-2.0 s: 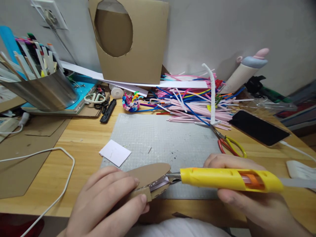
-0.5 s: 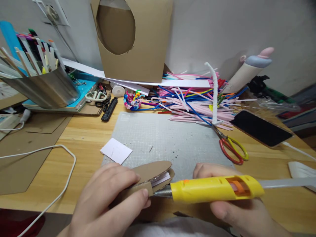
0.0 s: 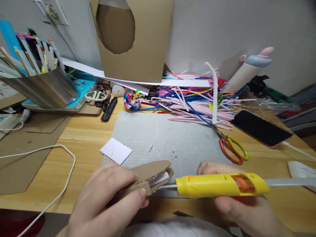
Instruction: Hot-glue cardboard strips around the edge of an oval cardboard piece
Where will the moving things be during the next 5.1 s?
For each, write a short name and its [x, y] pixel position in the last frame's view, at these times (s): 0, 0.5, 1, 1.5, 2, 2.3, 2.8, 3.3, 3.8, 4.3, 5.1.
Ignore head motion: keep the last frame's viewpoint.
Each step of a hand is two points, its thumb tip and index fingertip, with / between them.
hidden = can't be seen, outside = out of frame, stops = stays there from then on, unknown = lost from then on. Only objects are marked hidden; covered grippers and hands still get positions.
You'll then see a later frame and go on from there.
yellow hot glue gun: [218, 186] [221, 184] [224, 182] [230, 186] [238, 191] [255, 187] [193, 175] [193, 175] [193, 174] [195, 178] [199, 176]

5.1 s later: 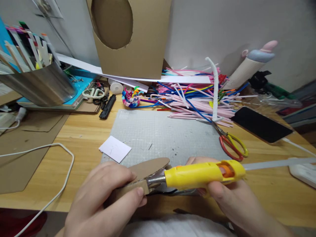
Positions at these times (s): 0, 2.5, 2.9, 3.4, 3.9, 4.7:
yellow hot glue gun: [200, 174] [182, 137] stops
oval cardboard case: [141, 176] [134, 175] [137, 180] [136, 181] [136, 177] [137, 177]
long cardboard strip: hidden [195, 193] [186, 176] [216, 152] [231, 141] [253, 128]
left hand: [132, 184]/[138, 191] [121, 181]/[132, 182] [123, 187]/[137, 190] [121, 188]/[133, 191] [118, 187]/[132, 185] [119, 185]/[132, 184]
right hand: [209, 186]/[193, 188] [194, 188]/[195, 205] [185, 181]/[170, 167] unknown

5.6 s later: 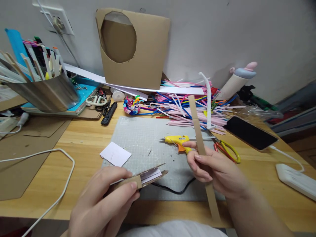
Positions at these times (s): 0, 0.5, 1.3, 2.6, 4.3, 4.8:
oval cardboard case: [139, 180] [139, 180] [141, 188] [141, 190] hidden hidden
long cardboard strip: [202, 155] [194, 144] [216, 145] [186, 188] [170, 184] [169, 184]
left hand: [121, 189]/[134, 185] [121, 190]/[135, 187] [126, 196]/[132, 207] [124, 201]/[130, 213] unknown
right hand: [192, 153]/[183, 147] [193, 152]/[179, 158] [206, 162]/[197, 136] [191, 211]/[176, 182] [167, 193]/[160, 186] [163, 191]/[161, 187]

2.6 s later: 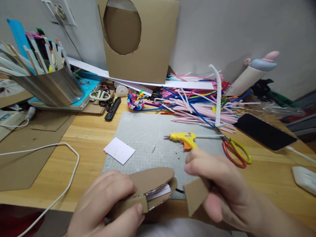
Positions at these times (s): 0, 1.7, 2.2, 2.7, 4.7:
long cardboard strip: [198, 192] [178, 186] [177, 185] [176, 186] [171, 177]
right hand: [206, 221]/[185, 184] [174, 196]/[167, 187] [170, 193]/[169, 188] [170, 194]/[169, 189] [165, 188]/[164, 182]

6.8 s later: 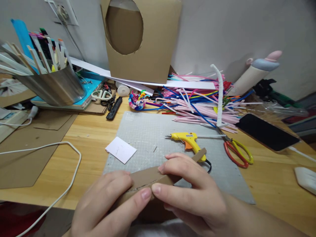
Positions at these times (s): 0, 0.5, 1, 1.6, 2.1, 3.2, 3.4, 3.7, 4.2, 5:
oval cardboard case: [146, 182] [145, 181] [143, 180] [145, 183] [152, 187] [157, 189] [159, 185] [159, 181] [161, 177] [160, 183]
long cardboard strip: [175, 174] [174, 171] [174, 173] [174, 179] [174, 183] [175, 185] [176, 181] [176, 177] [184, 173] [183, 177]
left hand: [128, 202]/[146, 194] [129, 192]/[144, 188] [126, 196]/[142, 189] [128, 192]/[140, 192] [135, 194]/[147, 187] [146, 207]/[154, 186] [144, 191]/[161, 180] [143, 186]/[161, 179] [143, 190]/[160, 178] [148, 196]/[155, 177]
right hand: [172, 204]/[153, 193] [168, 197]/[152, 191] [165, 212]/[145, 187] [162, 198]/[155, 182] [156, 199]/[147, 184] [157, 198]/[152, 181] [166, 192]/[158, 178] [163, 188]/[158, 176] [191, 175]/[179, 173] [182, 182]/[176, 175]

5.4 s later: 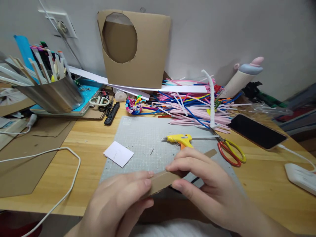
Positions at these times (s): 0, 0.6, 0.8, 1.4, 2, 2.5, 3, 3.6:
oval cardboard case: [154, 183] [157, 184] [160, 189] [160, 196] [155, 196] [154, 196] [145, 195] [140, 194]
long cardboard strip: [170, 177] [172, 180] [170, 187] [169, 194] [166, 197] [167, 196] [162, 189] [158, 187]
left hand: [147, 198]/[152, 183] [148, 202]/[157, 189] [153, 206]/[163, 193] [154, 210]/[162, 198] [154, 217]/[154, 198] [153, 207]/[155, 196] [155, 205]/[149, 194] [153, 194]/[147, 191]
right hand: [173, 180]/[168, 175] [170, 192]/[165, 178] [161, 200]/[155, 183] [160, 201]/[152, 196] [158, 206]/[154, 197] [159, 207]/[153, 193] [168, 215]/[143, 204] outside/[134, 205]

